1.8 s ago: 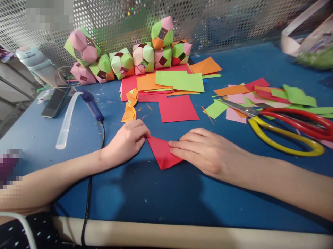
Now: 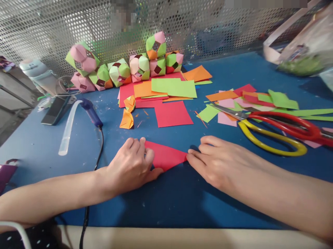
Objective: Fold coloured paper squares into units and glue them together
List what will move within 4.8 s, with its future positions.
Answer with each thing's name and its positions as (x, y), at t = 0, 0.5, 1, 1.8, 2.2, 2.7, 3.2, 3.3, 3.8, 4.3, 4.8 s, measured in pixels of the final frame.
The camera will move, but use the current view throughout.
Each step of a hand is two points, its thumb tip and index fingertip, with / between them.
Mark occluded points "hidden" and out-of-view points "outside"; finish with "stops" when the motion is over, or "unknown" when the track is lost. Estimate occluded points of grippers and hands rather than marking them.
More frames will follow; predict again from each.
red paper square: (163, 156) (160, 162) (163, 157) (164, 138) (163, 141) (162, 146) (162, 148) (164, 149) (159, 139) (162, 148) (160, 145)
left hand: (160, 169)/(145, 158) (161, 168)/(159, 149) (165, 183)/(156, 146) (155, 143)/(153, 136) (154, 138)/(158, 131) (158, 141)/(161, 128) (160, 142)/(162, 135) (160, 142)/(164, 135) (147, 134)/(148, 130) (159, 141)/(161, 130) (158, 144)/(160, 133)
right hand: (201, 158)/(195, 163) (167, 189)/(156, 151) (171, 188)/(173, 149) (176, 140)/(177, 110) (174, 139)/(171, 119) (175, 134)/(173, 135) (170, 143)/(167, 141) (170, 143)/(166, 142) (173, 135)/(171, 138) (171, 138)/(166, 127) (169, 136)/(170, 130)

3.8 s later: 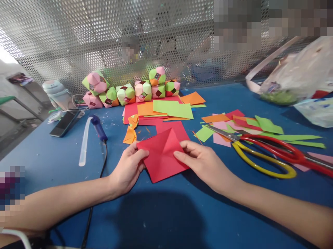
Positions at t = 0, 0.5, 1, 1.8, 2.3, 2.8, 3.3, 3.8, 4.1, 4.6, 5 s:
red paper square: (162, 156) (164, 164) (162, 161) (164, 166) (170, 179) (170, 180) (164, 175) (165, 177) (166, 180) (166, 183) (167, 180)
left hand: (151, 150)/(151, 146) (162, 157)/(164, 147) (160, 160)/(162, 150) (160, 159)/(161, 152) (163, 164)/(169, 172) (165, 167)/(167, 176) (164, 162)/(166, 166) (162, 163)/(163, 168) (161, 167)/(166, 167) (165, 166)/(168, 167) (169, 167)/(167, 168)
right hand: (174, 153)/(172, 155) (172, 155)/(168, 144) (171, 153)/(171, 147) (173, 152)/(174, 148) (169, 158)/(169, 160) (168, 157)/(170, 164) (167, 160)/(168, 163) (168, 163)/(168, 165) (173, 167)/(166, 170) (179, 172)/(167, 176) (175, 168)/(166, 168)

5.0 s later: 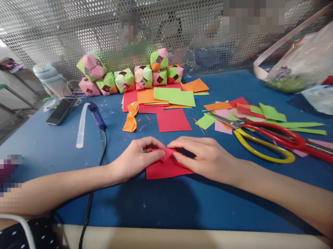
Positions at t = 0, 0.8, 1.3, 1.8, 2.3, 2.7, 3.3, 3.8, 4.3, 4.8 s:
red paper square: (166, 165) (167, 168) (168, 166) (168, 165) (168, 164) (170, 168) (171, 170) (170, 174) (170, 175) (170, 166)
left hand: (169, 152)/(167, 153) (168, 154)/(167, 158) (166, 155)/(167, 158) (163, 149)/(170, 155) (164, 150)/(169, 151) (163, 153)/(172, 155) (165, 155)/(172, 157) (166, 157)/(172, 161) (164, 160)/(170, 161) (162, 152)/(171, 154)
right hand: (175, 153)/(166, 153) (176, 155)/(167, 157) (174, 155)/(167, 157) (174, 153)/(168, 157) (174, 153)/(170, 157) (175, 154)/(172, 161) (176, 157)/(174, 164) (175, 160)/(173, 167) (176, 160)/(178, 169) (180, 153)/(176, 162)

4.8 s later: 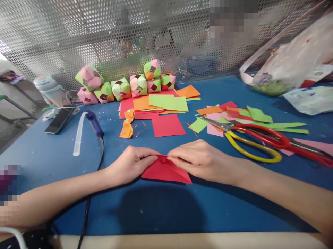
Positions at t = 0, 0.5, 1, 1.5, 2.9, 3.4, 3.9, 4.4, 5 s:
red paper square: (165, 170) (166, 177) (161, 173) (157, 155) (158, 164) (160, 164) (161, 168) (164, 170) (165, 168)
left hand: (157, 157)/(166, 159) (163, 166)/(169, 161) (155, 162)/(159, 164) (152, 149)/(147, 150) (155, 155)/(147, 153) (155, 155)/(150, 157) (154, 159)/(150, 158) (158, 162)/(154, 157) (159, 156)/(154, 161)
right hand: (173, 158)/(171, 166) (172, 163)/(170, 171) (168, 160)/(165, 166) (163, 146)/(166, 126) (165, 156)/(159, 156) (159, 144)/(160, 149) (159, 151)/(159, 157) (161, 151)/(163, 157) (164, 152)/(163, 158)

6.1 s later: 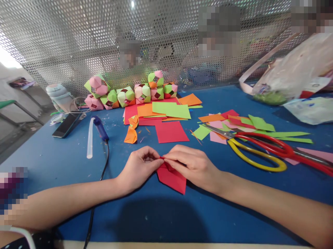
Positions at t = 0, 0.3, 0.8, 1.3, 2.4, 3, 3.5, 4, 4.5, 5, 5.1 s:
red paper square: (171, 176) (172, 177) (170, 168) (172, 171) (167, 149) (164, 160) (155, 157) (153, 156) (157, 156) (160, 159) (160, 159)
left hand: (164, 160)/(162, 161) (164, 159)/(165, 162) (159, 153)/(161, 157) (162, 157)/(164, 155) (159, 152)/(150, 152) (163, 157)/(157, 157) (159, 152)/(157, 154) (158, 149)/(158, 153) (155, 150)/(161, 153) (157, 153)/(161, 150) (157, 151)/(161, 150)
right hand: (170, 161)/(163, 162) (170, 161)/(164, 163) (169, 157)/(167, 160) (169, 159)/(171, 166) (170, 151)/(169, 132) (169, 154)/(170, 151) (162, 149)/(161, 153) (161, 155)/(155, 151) (161, 151)/(158, 150) (161, 150)/(160, 151) (161, 150)/(161, 152)

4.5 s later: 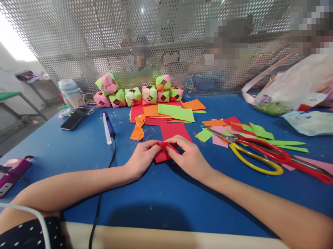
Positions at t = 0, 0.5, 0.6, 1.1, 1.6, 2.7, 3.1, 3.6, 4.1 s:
red paper square: (163, 151) (166, 154) (165, 155) (164, 155) (166, 158) (163, 155) (164, 153) (165, 157) (166, 161)
right hand: (168, 147)/(164, 146) (168, 146)/(166, 148) (168, 147)/(167, 148) (168, 149)/(167, 152) (167, 148)/(168, 155) (168, 148)/(166, 147) (170, 146)/(169, 150) (170, 147)/(167, 151) (170, 148)/(168, 153)

